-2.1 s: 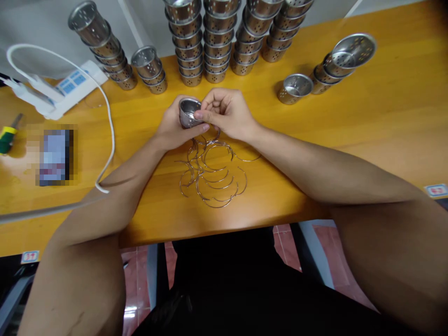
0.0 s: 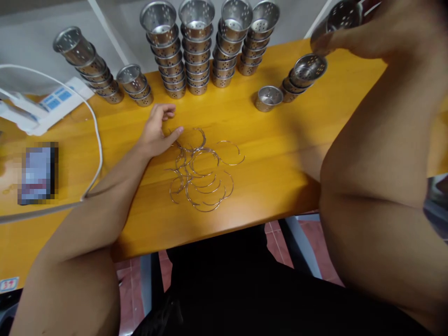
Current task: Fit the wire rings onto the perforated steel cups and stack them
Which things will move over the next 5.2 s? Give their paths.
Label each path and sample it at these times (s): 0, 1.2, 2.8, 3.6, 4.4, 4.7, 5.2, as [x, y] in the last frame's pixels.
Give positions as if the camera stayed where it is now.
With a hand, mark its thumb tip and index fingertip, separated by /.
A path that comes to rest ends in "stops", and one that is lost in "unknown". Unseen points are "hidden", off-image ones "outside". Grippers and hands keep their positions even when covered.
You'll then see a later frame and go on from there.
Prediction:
perforated steel cup: [337, 26] [316, 59] stops
perforated steel cup: [131, 77] [131, 77] [121, 74] [162, 101] [169, 109] [181, 124] [182, 125]
perforated steel cup: [139, 91] [139, 91] [134, 82] [169, 114] hidden hidden [165, 114]
thin wire ring: [194, 139] [194, 139] [197, 143] [201, 139] [198, 111] [196, 113] [189, 114]
left hand: [183, 128]/[175, 111] [160, 108]/[137, 80] [180, 104]/[159, 93] [175, 122]/[161, 118] [186, 126]/[161, 93] [198, 139]/[178, 109] [201, 134]/[182, 114]
right hand: [311, 55]/[331, 34] [297, 57]/[322, 9] [208, 154]/[198, 144] [198, 141]/[201, 138] [195, 104]/[206, 105] [194, 108]/[202, 109] [176, 110]/[196, 111]

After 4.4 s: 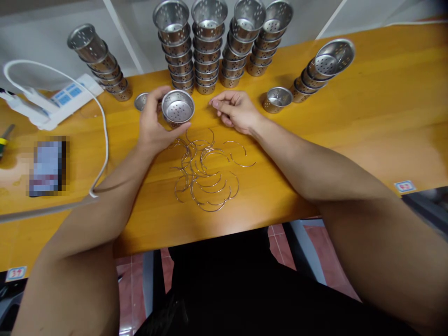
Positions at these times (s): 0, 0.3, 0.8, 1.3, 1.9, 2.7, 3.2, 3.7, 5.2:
perforated steel cup: [178, 107] [188, 122] [189, 124] [192, 126] [193, 128] [187, 125] [187, 125] [180, 117] hidden
thin wire ring: [205, 110] [203, 112] [196, 113] [195, 118] [195, 120] [191, 121] [191, 121] hidden hidden
left hand: [193, 125]/[169, 91] [205, 138]/[186, 107] [208, 133]/[189, 113] [208, 144]/[191, 115] [203, 147]/[192, 119] [204, 135]/[190, 117] [203, 136]/[190, 118] [200, 127]/[183, 106] [191, 122]/[176, 100]
right hand: [203, 102]/[214, 104] [202, 107]/[210, 108] [185, 108]/[204, 109] [183, 116]/[200, 116] [186, 116]/[194, 118] [187, 130]/[199, 122] [185, 131]/[198, 123] [186, 123]/[190, 115] unknown

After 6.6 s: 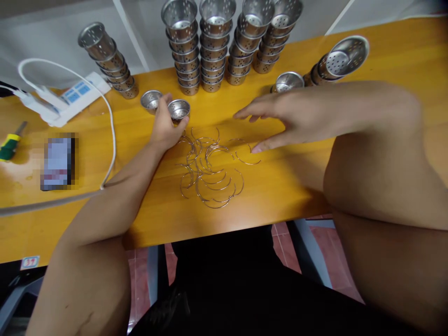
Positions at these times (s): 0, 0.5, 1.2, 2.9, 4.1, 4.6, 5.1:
perforated steel cup: [178, 111] [176, 109] [180, 105] [193, 115] [186, 112] [188, 113] [184, 113]
thin wire ring: [232, 182] [226, 174] [218, 157] [212, 118] [192, 102] [192, 105] [189, 106]
left hand: [186, 118]/[173, 95] [186, 114]/[170, 93] [193, 113]/[174, 86] [205, 131]/[189, 103] [195, 128]/[183, 101] [202, 127]/[187, 103] [203, 126]/[186, 102]
right hand: [248, 151]/[229, 120] [232, 185]/[213, 169] [221, 159]/[220, 160] [211, 106]/[211, 110] [190, 99]/[194, 102] [182, 105]/[193, 104] [182, 108]/[192, 106]

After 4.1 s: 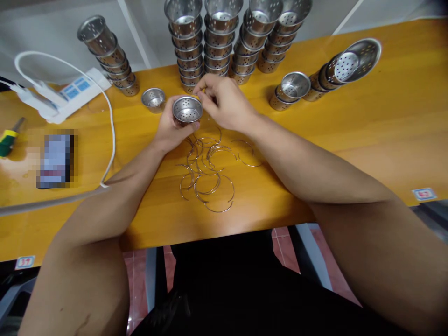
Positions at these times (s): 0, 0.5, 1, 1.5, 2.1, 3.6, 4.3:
perforated steel cup: [188, 111] [190, 112] [186, 112] [189, 112] [189, 112] hidden [180, 106]
thin wire ring: [195, 101] [194, 104] [191, 105] [192, 105] [192, 105] [188, 109] hidden
left hand: [197, 128]/[184, 100] [204, 126]/[189, 102] [205, 126]/[188, 100] [204, 125]/[188, 100] [209, 129]/[192, 99] unknown
right hand: [192, 98]/[197, 101] [184, 104]/[195, 103] [184, 107]/[194, 105] [184, 107]/[194, 105] [183, 110]/[192, 103] [179, 111]/[196, 108] [181, 107]/[189, 106]

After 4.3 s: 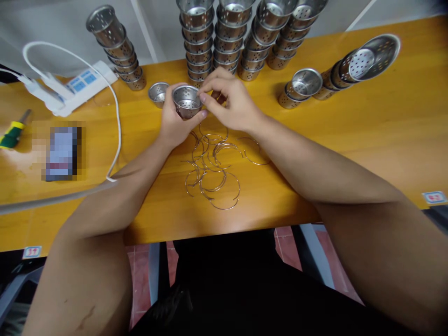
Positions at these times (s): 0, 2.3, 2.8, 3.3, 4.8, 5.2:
perforated steel cup: [188, 101] hidden hidden [314, 73] stops
perforated steel cup: [158, 93] [158, 93] [162, 94] [167, 97] [180, 96] [183, 98]
thin wire ring: hidden [224, 152] [224, 152] [222, 146] [217, 128] [209, 117]
left hand: [207, 109]/[189, 86] [200, 117]/[190, 88] [182, 97]/[165, 92] [179, 101]/[164, 100] [197, 104]/[179, 75] [200, 109]/[183, 85]

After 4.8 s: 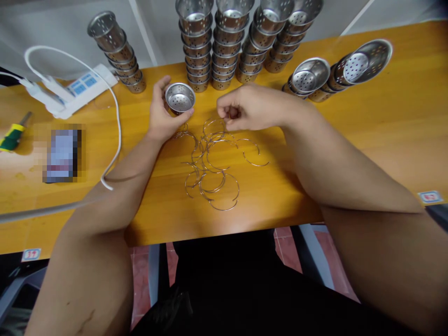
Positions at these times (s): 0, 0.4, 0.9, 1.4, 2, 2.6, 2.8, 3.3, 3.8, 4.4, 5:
perforated steel cup: [180, 99] [182, 101] [183, 102] [184, 103] [194, 112] [196, 113] [197, 113] [191, 115] [193, 114] [194, 114] [189, 107]
thin wire ring: [216, 130] [209, 119] [210, 103] [210, 99] [202, 105] [200, 106] [200, 106] [196, 111] [197, 110] [198, 110] hidden
left hand: [197, 107]/[179, 78] [199, 111]/[183, 88] [200, 112]/[185, 91] [199, 115]/[182, 92] [213, 124]/[194, 99] [214, 127]/[195, 101] [216, 129]/[195, 102] [200, 129]/[197, 111] [214, 123]/[198, 110] [212, 127]/[197, 108] [208, 117]/[188, 96]
right hand: [223, 128]/[221, 125] [211, 123]/[212, 115] [204, 102]/[207, 99] [203, 105]/[209, 100] [195, 107]/[202, 109] [202, 107]/[198, 108] [194, 108]/[196, 104] [199, 117]/[203, 113] [194, 122]/[206, 112] [193, 120]/[203, 115] [190, 124]/[188, 110]

